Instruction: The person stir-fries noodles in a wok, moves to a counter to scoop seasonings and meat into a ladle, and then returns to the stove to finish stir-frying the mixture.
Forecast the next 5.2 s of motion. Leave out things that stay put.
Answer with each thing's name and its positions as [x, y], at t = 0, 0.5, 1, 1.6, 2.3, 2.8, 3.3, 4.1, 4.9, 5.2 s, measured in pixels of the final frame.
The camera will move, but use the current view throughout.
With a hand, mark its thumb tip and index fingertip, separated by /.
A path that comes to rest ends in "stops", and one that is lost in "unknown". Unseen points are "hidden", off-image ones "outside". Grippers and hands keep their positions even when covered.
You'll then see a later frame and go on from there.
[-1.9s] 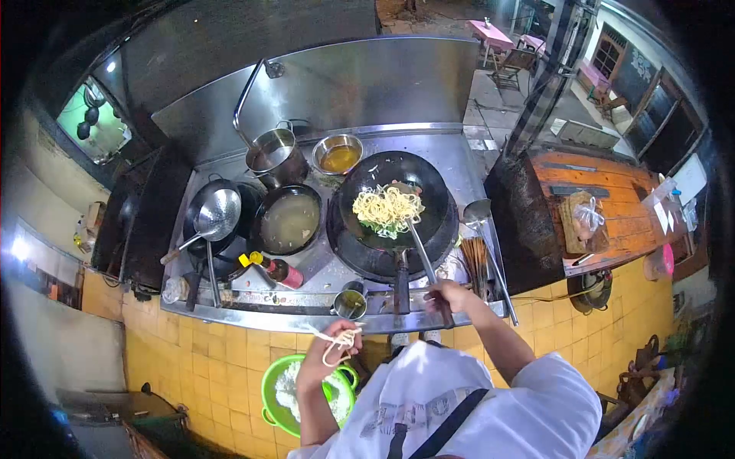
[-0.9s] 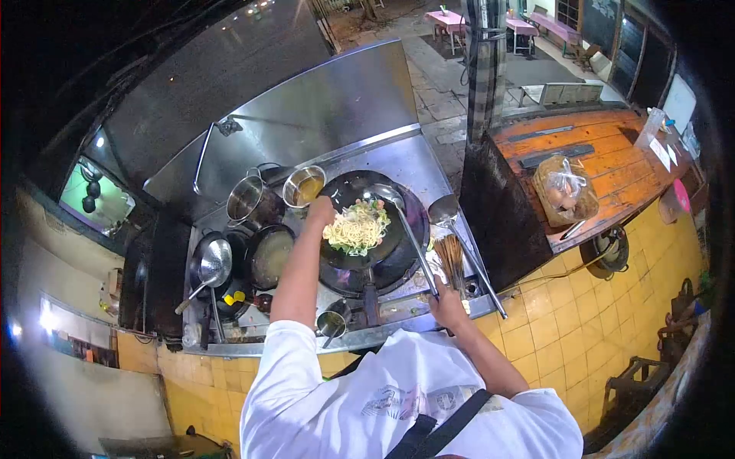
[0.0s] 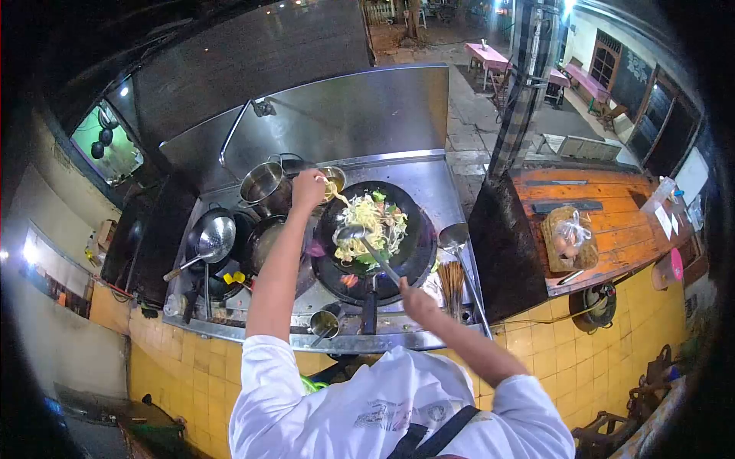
long steel ladle: [377, 257] [391, 250] [389, 260] [398, 257] hidden hidden hidden [399, 268] stops
handful of noodles: [328, 187] [301, 194] [239, 285] [251, 409] outside outside hidden hidden hidden hidden
left hand: [321, 177]/[323, 177] [285, 172]/[290, 172] [228, 280]/[228, 276] [238, 410]/[239, 403] outside outside outside [315, 438]/[307, 427] outside outside
right hand: [404, 296]/[404, 286] [424, 286]/[428, 272] [428, 292]/[426, 275] [429, 297]/[435, 288] outside outside outside [359, 331]/[364, 313] outside outside

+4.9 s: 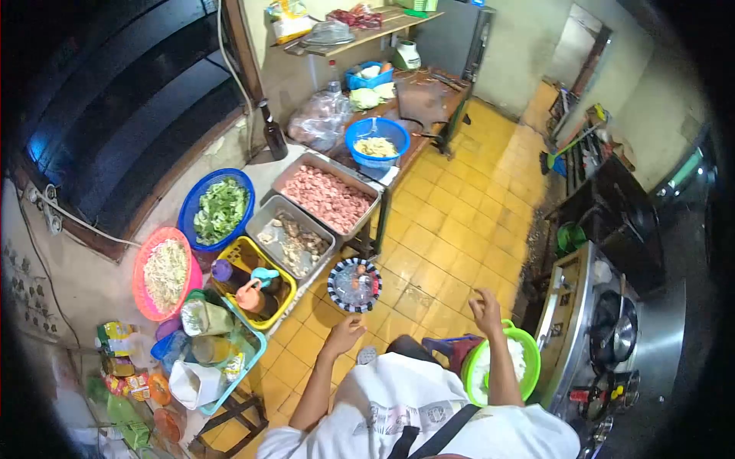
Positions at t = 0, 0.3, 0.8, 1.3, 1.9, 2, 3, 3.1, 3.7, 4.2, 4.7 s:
black wok with handle: [591, 442] [591, 442] [591, 442] [591, 442] [591, 442] [591, 442] [591, 442] [591, 442] outside outside outside
left hand: [366, 328]/[360, 319] [339, 311]/[339, 313] [351, 302]/[354, 305] [362, 300]/[365, 303] [373, 357]/[374, 357] [387, 388]/[387, 387] [502, 423]/[501, 420] [508, 428]/[506, 424] outside outside outside
right hand: [471, 301]/[477, 290] [420, 169]/[421, 169] [368, 125]/[373, 126] [371, 127]/[371, 129] [384, 123]/[381, 117] [352, 133]/[346, 124] outside outside outside outside outside

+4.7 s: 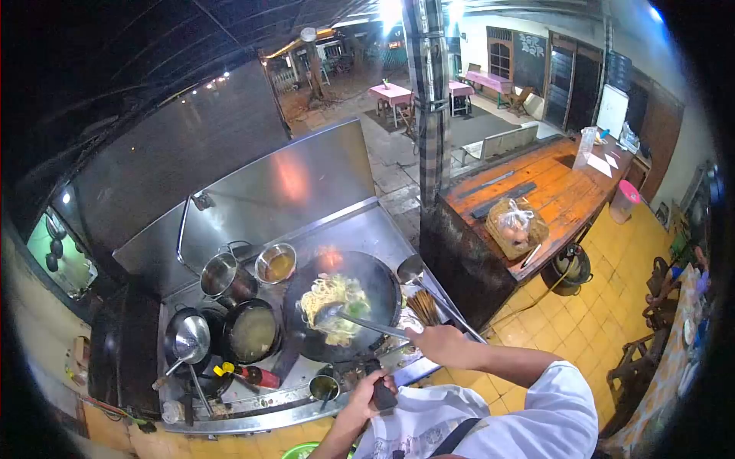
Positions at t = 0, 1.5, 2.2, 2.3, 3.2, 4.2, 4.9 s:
long steel ladle: [365, 324] [353, 308] [362, 323] [370, 328] [377, 325] [373, 313] [383, 314]
black wok with handle: [341, 305] [324, 290] [329, 307] [332, 307] [335, 310] [327, 311] [330, 295]
left hand: [379, 368]/[382, 369] [367, 350]/[369, 353] [394, 366]/[395, 376] [365, 349]/[368, 359] [367, 352]/[370, 362] [381, 381]/[384, 387] [361, 363]/[366, 369]
right hand: [426, 343]/[415, 330] [404, 334]/[398, 322] [441, 337]/[425, 326] [444, 342]/[429, 332] [440, 344]/[425, 330] [448, 345]/[434, 324] [420, 377]/[422, 355]

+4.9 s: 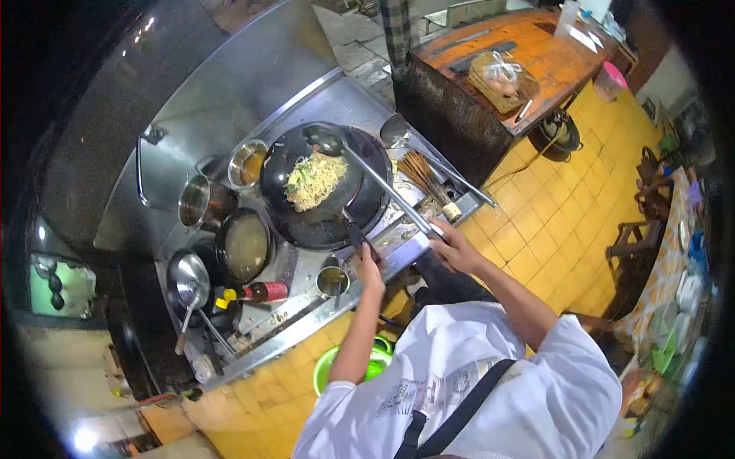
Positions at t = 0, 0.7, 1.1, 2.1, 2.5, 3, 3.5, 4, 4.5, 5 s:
long steel ladle: [377, 179] [592, 175] [640, 226] [670, 275] [669, 287] [675, 304] [666, 333] [653, 355] [627, 383] [622, 397]
black wok with handle: [312, 173] [485, 186] hidden hidden hidden hidden hidden hidden hidden hidden
left hand: [364, 244]/[371, 250] [589, 246]/[582, 257] [620, 261]/[616, 260] [662, 270]/[661, 269] [664, 278]/[662, 277] [667, 296]/[667, 291] [651, 338]/[651, 334] [637, 356]/[638, 352] [615, 376]/[616, 370] [612, 389]/[612, 384]
right hand: [433, 246]/[430, 221] [592, 279]/[594, 259] [626, 337]/[624, 339] [657, 334]/[660, 338] [650, 343]/[653, 350] [632, 399]/[630, 407] [591, 450]/[589, 452] [578, 437]/[575, 439] [584, 451]/[584, 449] [582, 454]/[582, 452]

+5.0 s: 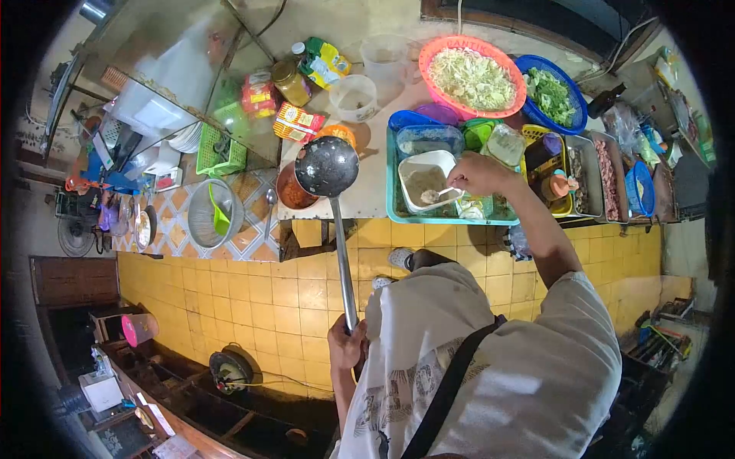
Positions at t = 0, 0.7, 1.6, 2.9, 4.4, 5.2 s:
long steel ladle: [340, 235] [357, 227] [355, 226] [363, 221] [351, 202] [367, 193]
left hand: [365, 321]/[361, 327] [374, 317]/[369, 320] [368, 314]/[362, 322] [369, 312]/[360, 319] [366, 289]/[358, 302] [373, 280]/[365, 290]
right hand: [458, 184]/[454, 183] [460, 180]/[456, 181] [436, 187]/[437, 186] [450, 142]/[445, 139] [439, 149]/[431, 149] [462, 145]/[460, 146]

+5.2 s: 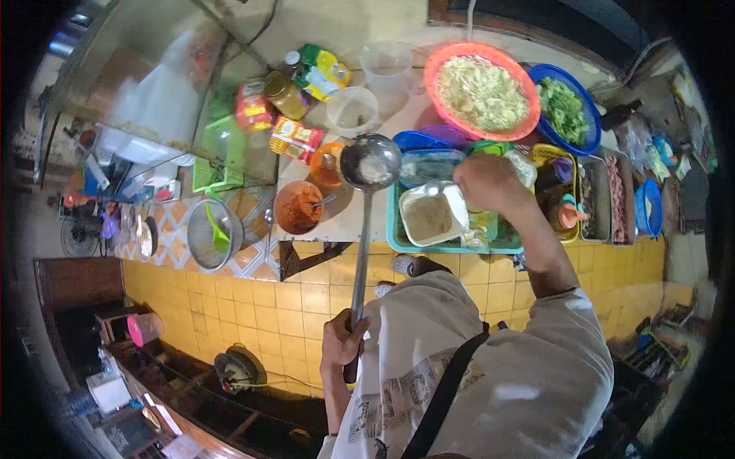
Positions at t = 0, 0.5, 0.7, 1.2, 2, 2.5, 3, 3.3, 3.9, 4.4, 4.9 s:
long steel ladle: [365, 229] [371, 221] [401, 211] [427, 229] [462, 240] [478, 227] [471, 187] [472, 191] [510, 231] [537, 252] [543, 220]
sauce bottle with orange cap: [566, 215] [567, 218] [564, 216] [557, 198] [565, 199] [569, 207] [570, 219] stops
sauce bottle with purple cap: [557, 172] [557, 172] [557, 172] [557, 172] [557, 172] [557, 172] [562, 172] [562, 145] [559, 141] [560, 178] [560, 178]
left hand: [370, 319]/[362, 327] [363, 306]/[352, 315] [377, 304]/[362, 311] [395, 313]/[377, 317] [420, 316]/[401, 312] [433, 298]/[418, 299] [436, 273]/[423, 276] [447, 278]/[433, 280] [495, 307]/[483, 306] [526, 327]/[519, 333] [540, 309]/[533, 317]
right hand: [469, 182]/[466, 183] [561, 226]/[578, 222] [553, 218]/[573, 216] [548, 210]/[569, 191] [556, 203]/[553, 175] [558, 213]/[580, 197] [550, 168]/[577, 172] [551, 149]/[571, 137] [555, 158]/[564, 127] [591, 183]/[591, 167] [579, 219]/[580, 214]

